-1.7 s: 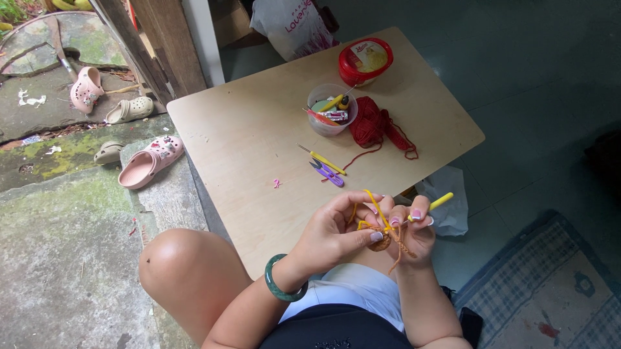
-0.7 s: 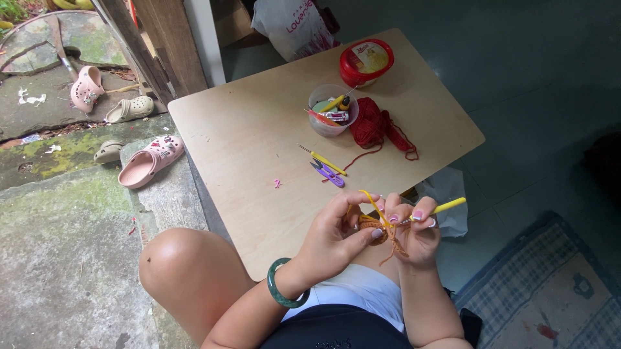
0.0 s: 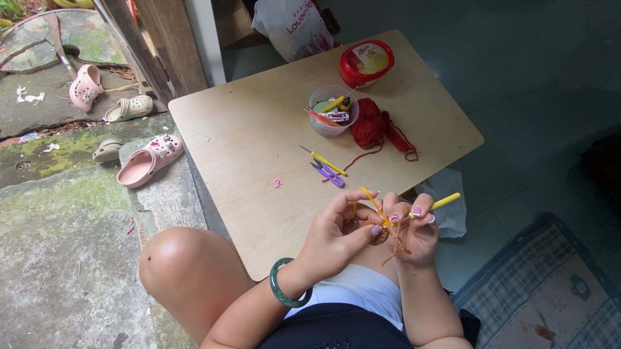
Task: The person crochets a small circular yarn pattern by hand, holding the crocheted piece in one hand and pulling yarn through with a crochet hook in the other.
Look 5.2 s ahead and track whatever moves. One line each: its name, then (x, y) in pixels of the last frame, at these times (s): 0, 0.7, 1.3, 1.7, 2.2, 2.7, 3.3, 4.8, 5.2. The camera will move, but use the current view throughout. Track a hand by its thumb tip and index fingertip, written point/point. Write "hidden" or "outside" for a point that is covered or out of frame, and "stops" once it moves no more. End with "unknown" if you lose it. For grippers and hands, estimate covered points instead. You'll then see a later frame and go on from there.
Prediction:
yellow-handled crochet hook: (427, 209) (431, 211) (439, 236) (438, 249) (440, 260) (401, 284) (422, 282) (393, 297) (390, 301)
orange crocheted circles with yellow yarn: (384, 232) (383, 232) (379, 233) (385, 243) (385, 243) (376, 219) (374, 224) (377, 227) (376, 234)
left hand: (378, 231)/(375, 193) (380, 232)/(372, 191) (373, 231)/(367, 201) (375, 243)/(382, 226) (375, 247)/(378, 227) (372, 233)/(370, 193) (362, 240)/(369, 202) (363, 240)/(375, 228) (377, 254)/(387, 256)
right hand: (432, 217)/(418, 220) (433, 221)/(421, 223) (424, 240)/(418, 240) (427, 255)/(419, 253) (421, 259)/(414, 258) (383, 240)/(379, 256) (397, 263)/(395, 265) (368, 260)/(370, 271) (363, 266)/(366, 272)

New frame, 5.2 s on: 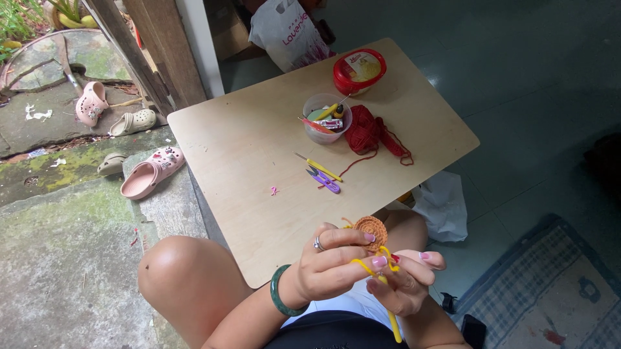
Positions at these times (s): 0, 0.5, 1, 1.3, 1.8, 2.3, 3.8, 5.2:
yellow-handled crochet hook: (389, 306) (411, 294) (428, 277) (425, 277) (419, 285) (424, 281) (433, 268) (430, 281)
left hand: (373, 259)/(382, 261) (364, 244)/(367, 212) (364, 245)/(361, 209) (362, 244)/(363, 215) (365, 243)/(372, 232) (365, 248)/(370, 220) (364, 250)/(381, 231) (362, 244)/(371, 216)
right hand: (362, 271)/(364, 277) (382, 272)/(390, 278) (408, 269)/(404, 268) (406, 266)/(402, 269) (392, 259)/(394, 263) (405, 268)/(398, 269) (402, 269)/(400, 268) (397, 267)/(393, 270)

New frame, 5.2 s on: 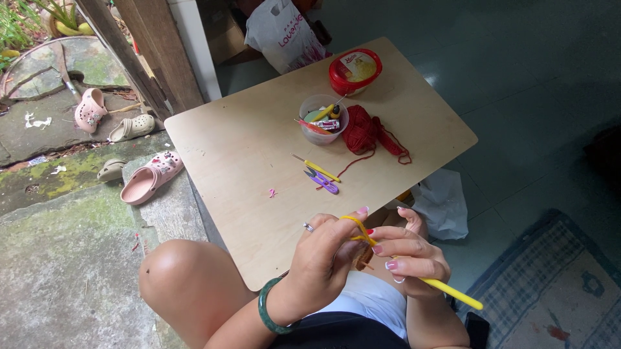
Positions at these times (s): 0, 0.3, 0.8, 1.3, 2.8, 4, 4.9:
yellow-handled crochet hook: (427, 280) (431, 281) (432, 281) (441, 277) (426, 267) (434, 255) (433, 238)
left hand: (359, 244)/(366, 217) (357, 247)/(365, 219) (357, 247)/(345, 209) (353, 248)/(336, 208) (359, 243)/(338, 194) (362, 247)/(339, 189) (373, 251)/(361, 197)
right hand: (394, 267)/(390, 270) (399, 269)/(397, 271) (398, 270)/(395, 271) (411, 266)/(406, 272) (403, 260)/(398, 260) (416, 259)/(410, 257) (422, 249)/(421, 250)

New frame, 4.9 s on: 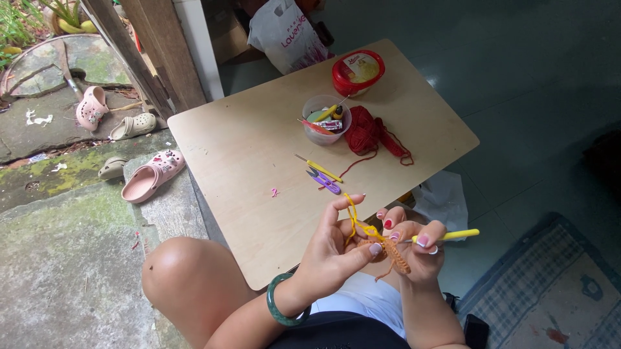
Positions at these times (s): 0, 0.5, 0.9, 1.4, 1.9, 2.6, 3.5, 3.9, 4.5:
yellow-handled crochet hook: (434, 238) (421, 228) (421, 226) (421, 225) (421, 220) (413, 217) (419, 220) (414, 219) (427, 231)
orange crocheted circles with yellow yarn: (378, 243) (380, 239) (379, 234) (384, 227) (386, 225) (378, 218) (377, 233) (375, 231) (383, 221)
left hand: (374, 250)/(363, 197) (366, 243)/(352, 192) (371, 244)/(356, 196) (362, 240)/(363, 211) (353, 232)/(337, 184) (376, 231)/(374, 228) (356, 237)/(348, 228) (358, 226)/(361, 226) (363, 231)/(365, 227)
right hand: (423, 248)/(422, 249) (410, 239)/(414, 237) (408, 233)/(410, 232) (415, 230)/(414, 224) (427, 224)/(421, 223) (416, 216)/(407, 214) (421, 225)/(412, 228) (415, 224)/(407, 223) (419, 231)/(415, 225)

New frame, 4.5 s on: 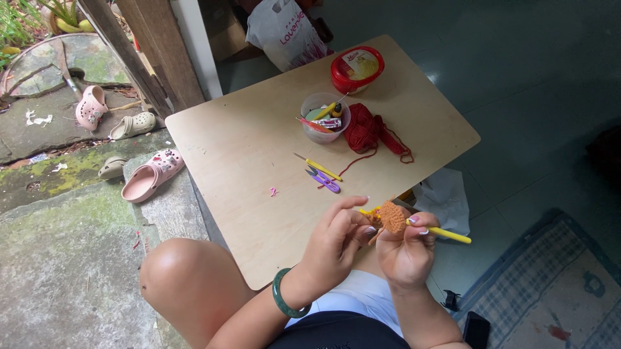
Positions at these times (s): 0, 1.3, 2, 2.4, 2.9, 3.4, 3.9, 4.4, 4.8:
yellow-handled crochet hook: (428, 229) (420, 222) (419, 220) (418, 224) (425, 233) (424, 227) (427, 222) (433, 219) (438, 218)
orange crocheted circles with yellow yarn: (383, 219) (379, 232) (383, 226) (383, 221) (382, 223) (382, 223) (379, 239) (391, 244) (397, 242)
left hand: (364, 230)/(366, 225) (369, 235)/(371, 220) (372, 237)/(370, 227) (369, 233)/(370, 226) (366, 230)/(371, 229) (363, 226)/(369, 224) (362, 233)/(369, 232) (360, 241)/(374, 237) (374, 245)/(380, 243)
right hand: (420, 229)/(415, 223) (423, 226)/(412, 228) (422, 223)/(414, 225) (417, 229)/(410, 227) (417, 239)/(408, 233) (419, 229)/(408, 227) (417, 231)/(410, 231) (427, 234)/(420, 234) (434, 233)/(426, 234)

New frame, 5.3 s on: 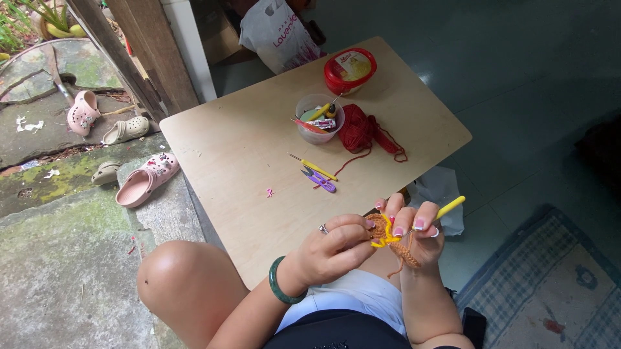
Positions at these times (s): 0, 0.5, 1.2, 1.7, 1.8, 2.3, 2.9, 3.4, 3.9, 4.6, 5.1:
yellow-handled crochet hook: (433, 216) (426, 208) (431, 212) (436, 231) (437, 243) (404, 292) (415, 286) (389, 285) (398, 281) (403, 290) (379, 283)
orange crocheted circles with yellow yarn: (390, 238) (389, 232) (375, 239) (368, 238) (368, 238) (367, 232) (375, 235) (369, 225) (361, 231) (364, 244) (365, 230)
left hand: (374, 248)/(375, 248) (368, 232)/(372, 230) (364, 234)/(366, 235) (359, 232)/(362, 231) (360, 231)/(364, 230) (364, 230)/(366, 220) (365, 237)/(369, 227) (363, 234)/(368, 220) (355, 237)/(359, 226) (342, 235)/(347, 230) (356, 237)/(354, 229)
right hand: (430, 231)/(421, 233) (420, 218)/(412, 220) (418, 225)/(404, 224) (408, 241)/(393, 233) (403, 249)/(391, 239) (377, 259)/(379, 263) (388, 255)/(387, 261) (371, 247)/(373, 254) (371, 249)/(373, 253) (373, 260)/(375, 269) (357, 249)/(355, 253)

